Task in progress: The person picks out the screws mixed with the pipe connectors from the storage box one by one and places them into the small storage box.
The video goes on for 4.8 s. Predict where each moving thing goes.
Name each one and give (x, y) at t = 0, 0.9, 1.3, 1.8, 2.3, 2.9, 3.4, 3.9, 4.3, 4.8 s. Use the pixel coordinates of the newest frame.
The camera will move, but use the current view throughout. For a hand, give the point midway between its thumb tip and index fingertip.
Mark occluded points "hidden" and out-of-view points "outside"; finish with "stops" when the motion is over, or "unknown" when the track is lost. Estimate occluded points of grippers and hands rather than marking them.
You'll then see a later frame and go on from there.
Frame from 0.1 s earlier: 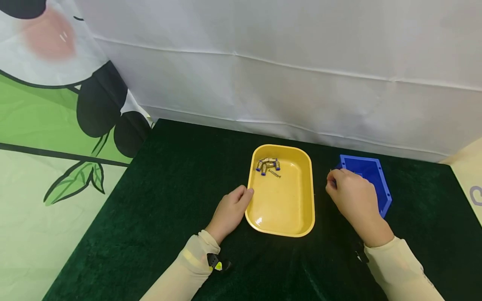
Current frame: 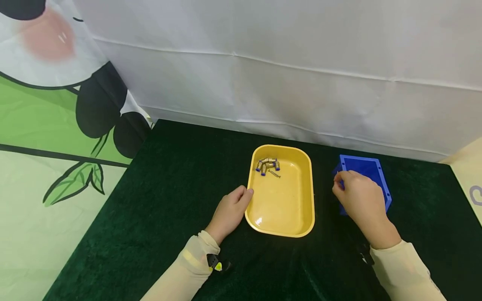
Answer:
thin metal screw: (337, 174) (362, 181) (360, 184) (357, 189) (354, 194) stops
right hand: (328, 183) (355, 184) (345, 181) (303, 170) (274, 173) (271, 181) (268, 187) (272, 184) (270, 180) (270, 180)

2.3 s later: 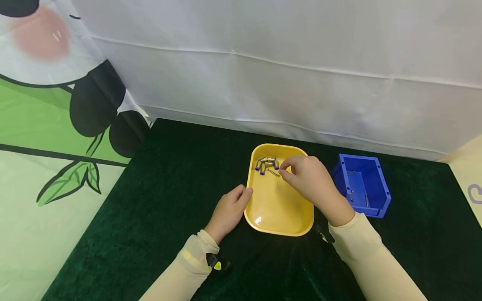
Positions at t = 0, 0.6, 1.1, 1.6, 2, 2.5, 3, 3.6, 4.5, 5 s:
long metal screw: (275, 173) (275, 173) (275, 173) (274, 173) (275, 171) (276, 172) (276, 172) (285, 170) (350, 175) (366, 178)
right hand: (274, 172) (271, 180) (268, 185) (271, 183) (270, 179) (270, 179) (272, 176) (281, 174) (344, 179) (361, 185)

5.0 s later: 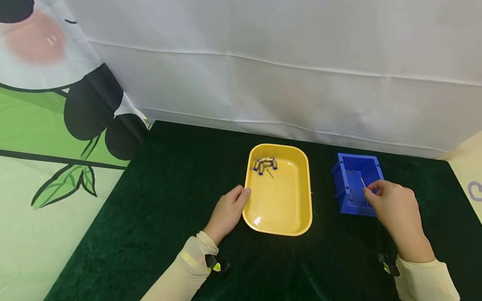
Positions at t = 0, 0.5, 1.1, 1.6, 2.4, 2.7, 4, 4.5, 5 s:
thin metal screw: (312, 192) (312, 192) (312, 192) hidden hidden (321, 190) (364, 189) (361, 192) (357, 195)
right hand: (358, 190) (347, 187) (315, 189) (305, 193) (306, 196) (318, 195) (359, 191) (331, 179) (297, 167)

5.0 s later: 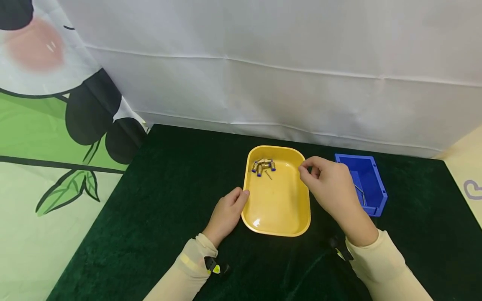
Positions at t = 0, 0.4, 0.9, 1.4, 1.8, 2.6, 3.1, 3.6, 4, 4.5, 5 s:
thin metal screw: (269, 176) (269, 176) (269, 176) hidden hidden (268, 175) (270, 171) (273, 166) (276, 162) (324, 150) (341, 157)
right hand: (294, 169) (279, 164) (266, 165) (262, 173) (266, 177) (269, 177) (263, 179) (263, 175) (275, 164) (321, 159) (339, 165)

